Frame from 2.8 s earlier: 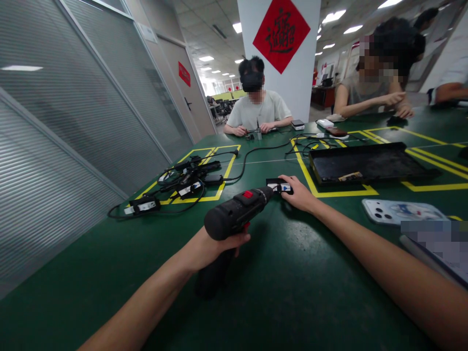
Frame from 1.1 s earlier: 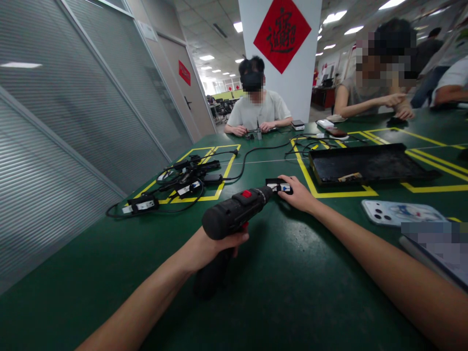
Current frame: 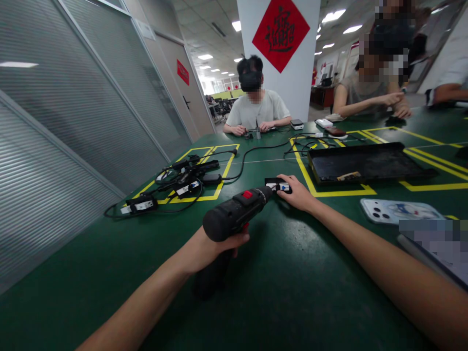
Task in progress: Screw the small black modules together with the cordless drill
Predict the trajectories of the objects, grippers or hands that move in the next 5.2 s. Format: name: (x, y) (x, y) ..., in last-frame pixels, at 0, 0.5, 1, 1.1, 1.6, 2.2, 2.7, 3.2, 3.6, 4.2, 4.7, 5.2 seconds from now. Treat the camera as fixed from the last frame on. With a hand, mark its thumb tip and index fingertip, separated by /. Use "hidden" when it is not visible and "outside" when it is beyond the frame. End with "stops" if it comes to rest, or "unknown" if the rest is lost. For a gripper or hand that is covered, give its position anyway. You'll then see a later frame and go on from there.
black and red cordless drill: (233, 217) (232, 217) (233, 218) (233, 218) (232, 217) (233, 219) (231, 217) (229, 215) (231, 216) (231, 217) (225, 213) (225, 212)
left hand: (251, 237)/(249, 230) (251, 237)/(249, 229) (250, 237)/(247, 233) (250, 238)/(247, 232) (250, 236)/(246, 232) (251, 239)/(249, 231) (250, 237)/(247, 232) (250, 235)/(248, 225) (250, 236)/(247, 230) (249, 235)/(249, 228) (243, 231)/(245, 224) (243, 230)/(244, 225)

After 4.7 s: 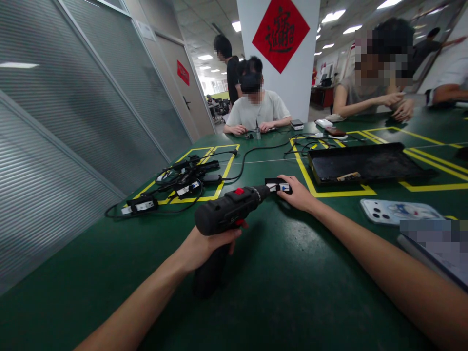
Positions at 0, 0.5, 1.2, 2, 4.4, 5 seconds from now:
black and red cordless drill: (225, 214) (226, 213) (219, 220) (227, 226) hidden (236, 227)
left hand: (243, 231)/(245, 224) (243, 231)/(244, 226) (236, 237)/(238, 231) (241, 244)/(243, 236) unknown

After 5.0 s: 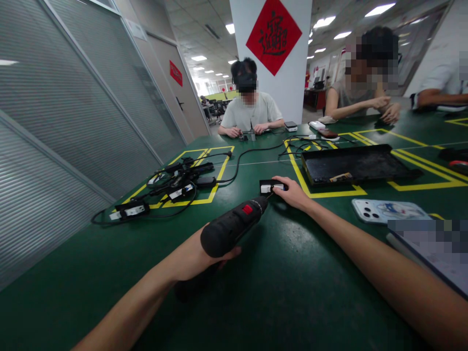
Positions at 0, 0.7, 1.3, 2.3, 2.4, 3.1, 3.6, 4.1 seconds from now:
black and red cordless drill: (230, 231) (225, 225) (225, 222) (225, 223) (225, 223) (222, 221) (225, 223) (225, 225)
left hand: (237, 252)/(235, 248) (239, 245)/(237, 244) (239, 243)/(241, 243) (238, 243)/(241, 236) (238, 244)/(240, 236) (235, 243)/(238, 236) (237, 246)/(242, 232) (237, 247)/(236, 245)

